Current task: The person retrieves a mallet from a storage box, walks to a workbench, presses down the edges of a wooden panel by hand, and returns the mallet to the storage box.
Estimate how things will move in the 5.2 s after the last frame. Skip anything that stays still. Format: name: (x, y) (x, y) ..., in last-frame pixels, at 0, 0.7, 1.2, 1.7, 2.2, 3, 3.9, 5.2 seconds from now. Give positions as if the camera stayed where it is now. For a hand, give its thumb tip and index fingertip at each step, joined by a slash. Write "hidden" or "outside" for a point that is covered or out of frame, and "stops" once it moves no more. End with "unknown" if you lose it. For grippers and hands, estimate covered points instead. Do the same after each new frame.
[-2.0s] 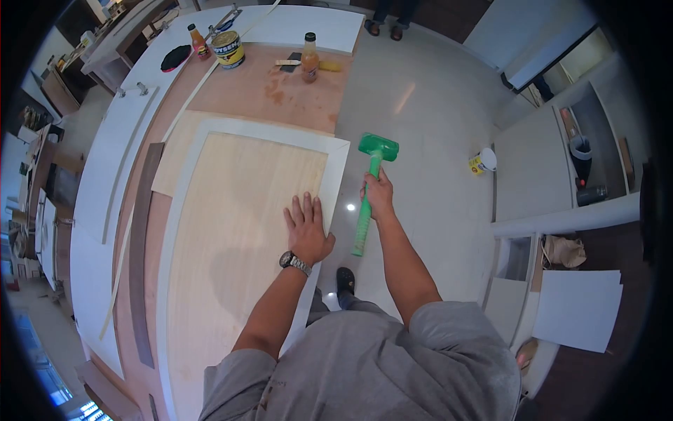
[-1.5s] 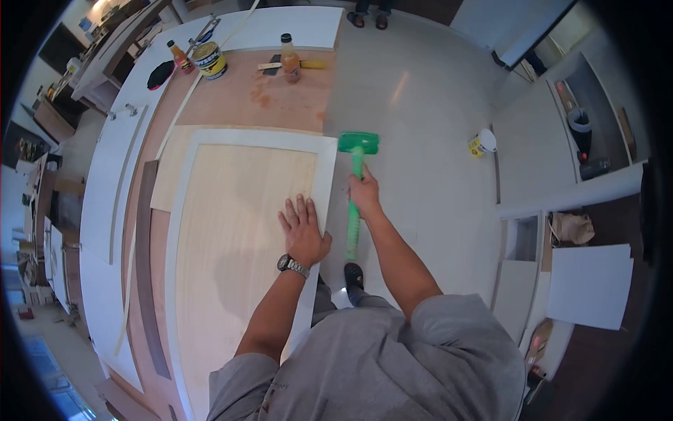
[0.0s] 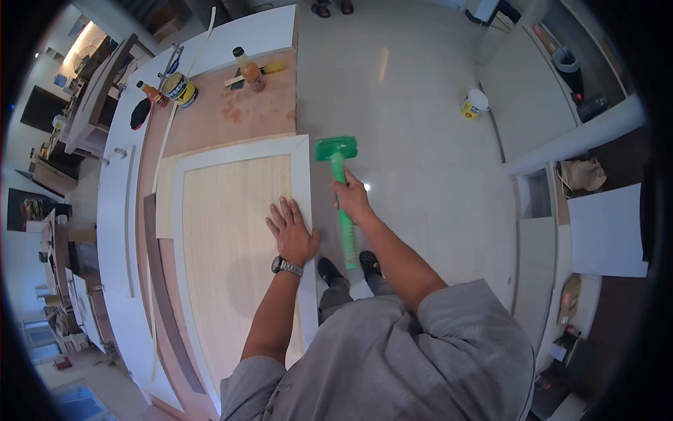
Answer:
green rubber mallet: (340, 178) (335, 192) (334, 171) (338, 177) (335, 200) (349, 192) (356, 185) (330, 212)
right hand: (333, 185)/(335, 168) (329, 196)/(328, 185) (327, 177)/(326, 165) (331, 179)/(330, 173) (329, 204)/(328, 192) (350, 204)/(341, 192) (345, 183)/(348, 185) (324, 220)/(325, 213)

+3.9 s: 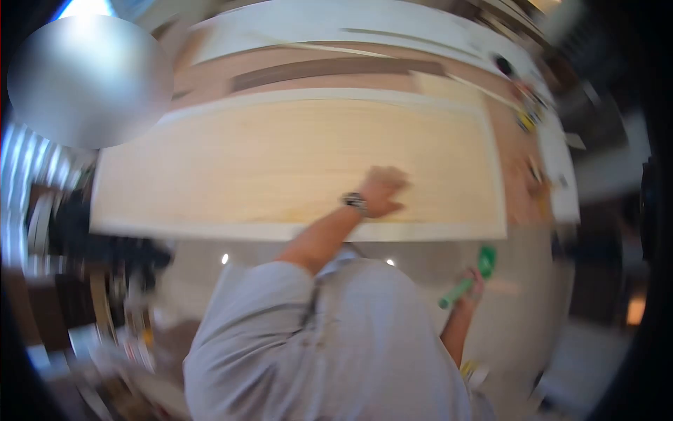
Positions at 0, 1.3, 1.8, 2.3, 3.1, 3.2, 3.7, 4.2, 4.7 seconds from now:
green rubber mallet: (472, 278) (458, 257) (459, 257) (469, 273) (454, 221) (440, 215) (369, 274) (474, 275) (488, 253)
right hand: (475, 269)/(473, 272) (453, 252)/(457, 252) (455, 253)/(458, 255) (459, 273)/(465, 268) (473, 255)/(473, 237) (470, 241)/(467, 229) (467, 179)/(466, 160) (478, 199)/(467, 165) unknown

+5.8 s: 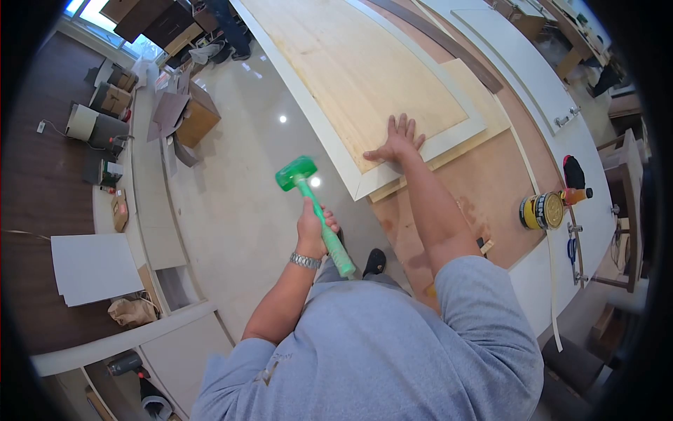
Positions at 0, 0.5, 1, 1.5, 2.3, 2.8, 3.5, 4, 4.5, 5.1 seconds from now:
green rubber mallet: (310, 199) (319, 190) (319, 189) (314, 189) (316, 191) (328, 212) (305, 167) (303, 160) (308, 167) (293, 142)
left hand: (308, 195)/(323, 206) (314, 189)/(327, 201) (318, 187)/(331, 200) (316, 190)/(330, 201) (315, 191)/(330, 202) (323, 211)/(337, 222) (301, 165)/(316, 174) (300, 160)/(314, 169) (308, 166)/(322, 177) (292, 141)/(305, 151)

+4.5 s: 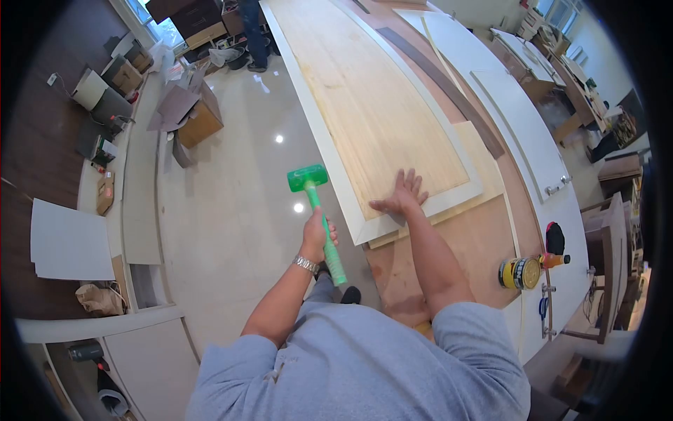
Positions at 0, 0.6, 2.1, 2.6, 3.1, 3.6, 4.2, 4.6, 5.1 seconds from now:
green rubber mallet: (316, 206) (305, 178) (302, 183) (306, 182) (279, 250) (260, 298) (272, 286) (268, 287) (270, 237)
left hand: (316, 205)/(327, 218) (304, 177)/(314, 189) (300, 183)/(310, 196) (308, 182)/(316, 196) (290, 258)/(288, 260) (268, 294)/(269, 297) (281, 285)/(281, 288) (276, 285)/(277, 288) (278, 244)/(282, 249)

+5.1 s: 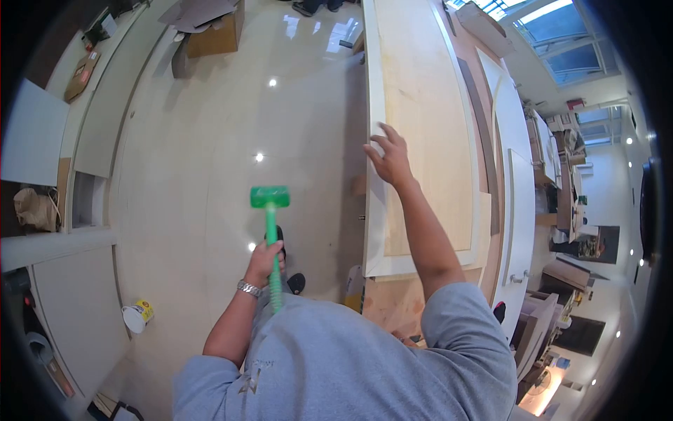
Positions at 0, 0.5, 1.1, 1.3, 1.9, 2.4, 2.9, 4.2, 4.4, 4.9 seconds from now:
green rubber mallet: (271, 228) (345, 191) (348, 183) (349, 186) (348, 162) (351, 150) (349, 135) (352, 116) (344, 114) (348, 111)
left hand: (280, 241)/(280, 246) (350, 201)/(347, 192) (351, 190)/(349, 182) (350, 192)/(345, 180) (354, 175)/(347, 159) (358, 160)/(353, 148) (358, 144)/(348, 131) (359, 122)/(356, 125) (352, 117)/(349, 121) (354, 112)/(351, 118)
right hand: (366, 152)/(372, 144) (381, 182)/(411, 168) (386, 181)/(415, 168) unknown

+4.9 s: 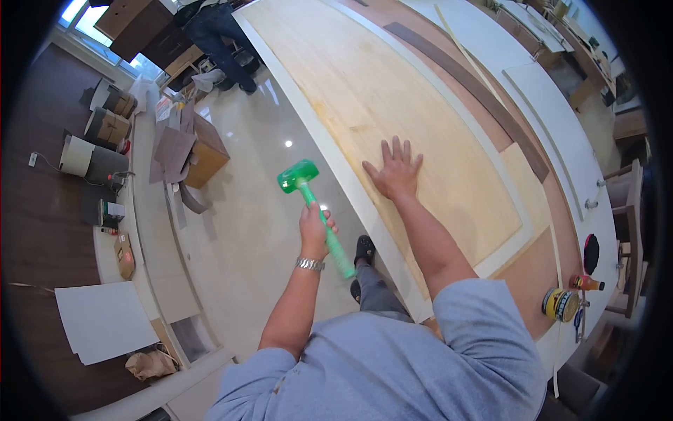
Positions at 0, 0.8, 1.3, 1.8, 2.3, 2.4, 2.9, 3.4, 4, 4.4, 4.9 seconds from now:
green rubber mallet: (312, 204) (323, 205) (321, 205) (322, 204) (314, 224) (304, 240) (280, 269) (304, 231) (320, 206) (320, 206) (303, 201)
left hand: (317, 202)/(320, 207) (328, 203)/(329, 207) (326, 207)/(328, 211) (326, 207)/(328, 211) (321, 231)/(322, 237) (310, 244)/(311, 248) (283, 269)/(285, 274) (307, 235)/(307, 242) (321, 209)/(324, 214) (325, 208)/(327, 212) (307, 207)/(310, 209)

